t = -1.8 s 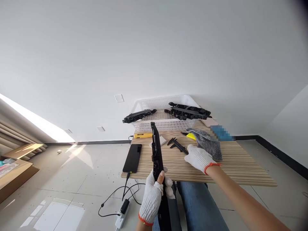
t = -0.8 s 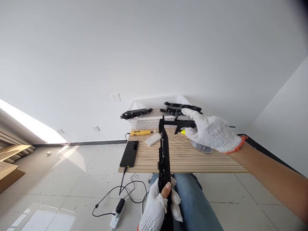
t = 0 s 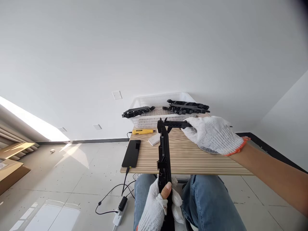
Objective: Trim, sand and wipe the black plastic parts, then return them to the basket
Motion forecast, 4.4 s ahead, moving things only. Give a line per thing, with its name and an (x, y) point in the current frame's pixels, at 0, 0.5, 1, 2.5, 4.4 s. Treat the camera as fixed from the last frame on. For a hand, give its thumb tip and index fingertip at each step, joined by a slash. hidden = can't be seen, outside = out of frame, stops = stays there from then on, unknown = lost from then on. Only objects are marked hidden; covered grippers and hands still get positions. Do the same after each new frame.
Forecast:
long black plastic part: (165, 171) (166, 169) (168, 171) (183, 179) (189, 173)
black caliper: (183, 124) (187, 124) (186, 135) (173, 149) (181, 140)
black charging cable: (124, 183) (124, 183) (124, 183) (124, 183) (122, 173)
right hand: (186, 125)/(190, 124) (184, 129)/(200, 132) (191, 135)/(201, 137) (176, 161)/(177, 153) (179, 149)/(183, 149)

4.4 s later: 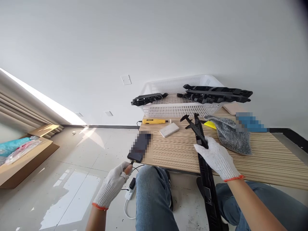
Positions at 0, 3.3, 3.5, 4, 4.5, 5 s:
black caliper: (198, 133) (214, 144) stops
black smartphone: (139, 147) (139, 147) (141, 156) (146, 147) (146, 147) (147, 143)
black charging cable: (131, 167) (125, 183) (125, 180) (130, 171) (133, 170) (133, 172)
left hand: (132, 165)/(127, 175) (139, 172)/(141, 174) (139, 173)/(141, 175) (140, 165)/(141, 169) (140, 163)/(140, 167) (141, 165)/(140, 164)
right hand: (196, 143)/(199, 143) (152, 188)/(157, 188) (156, 170)/(156, 166) (162, 168)/(168, 168) (163, 169)/(168, 168) (145, 170)/(134, 160)

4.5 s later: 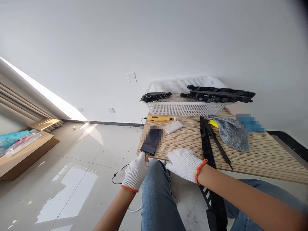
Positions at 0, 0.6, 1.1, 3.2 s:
black smartphone: (152, 141) (153, 138) (154, 137) (170, 132)
black charging cable: (145, 158) (145, 159) (144, 160) (149, 169)
left hand: (146, 157)/(145, 160) (146, 158)/(145, 158) (146, 158)/(144, 156) (150, 161)/(145, 171)
right hand: (169, 161)/(173, 160) (151, 162)/(140, 153) (146, 160)/(142, 156) unknown

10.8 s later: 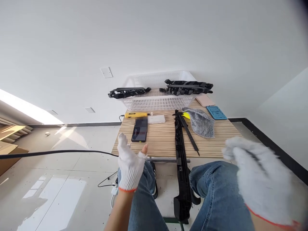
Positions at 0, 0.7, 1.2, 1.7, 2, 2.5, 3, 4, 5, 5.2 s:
long black plastic part: (181, 164) (181, 164) (181, 164) (183, 165) (184, 166) (176, 159) (174, 159) (169, 157) stops
black caliper: (189, 133) (189, 133) (189, 133) (191, 133) (194, 129) (198, 116) (194, 116) (183, 120) (184, 131) (183, 136)
black smartphone: (140, 130) (136, 130) (128, 130) stops
left hand: (143, 145)/(122, 133) (140, 138)/(124, 133) (137, 139)/(126, 133) unknown
right hand: (231, 152)/(227, 147) (217, 156)/(215, 152) (202, 145)/(202, 141) (188, 132)/(188, 131) (192, 129)/(191, 132) (193, 122)/(201, 124) (194, 120)/(200, 115) (186, 122)/(182, 108) (185, 131)/(184, 115) (185, 135)/(183, 119)

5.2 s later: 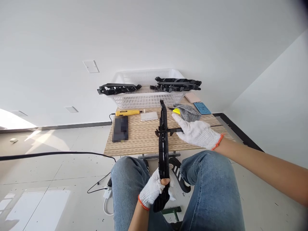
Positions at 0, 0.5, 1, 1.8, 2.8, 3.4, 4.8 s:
long black plastic part: (164, 153) (162, 154) (160, 127) (150, 142) (148, 147) (149, 141) (149, 141)
black caliper: (176, 130) (178, 129) (169, 147) (179, 120) (162, 129) (167, 127) (164, 131)
left hand: (171, 179)/(170, 171) (170, 178)/(169, 175) (165, 160)/(167, 154) (158, 170)/(155, 160) (151, 178)/(152, 170) (150, 185)/(145, 163) (150, 182)/(144, 162)
right hand: (178, 130)/(175, 115) (184, 130)/(187, 134) (160, 153)/(159, 149) (180, 127)/(181, 116) (168, 130)/(169, 124) (171, 129)/(174, 129) (169, 133)/(172, 127)

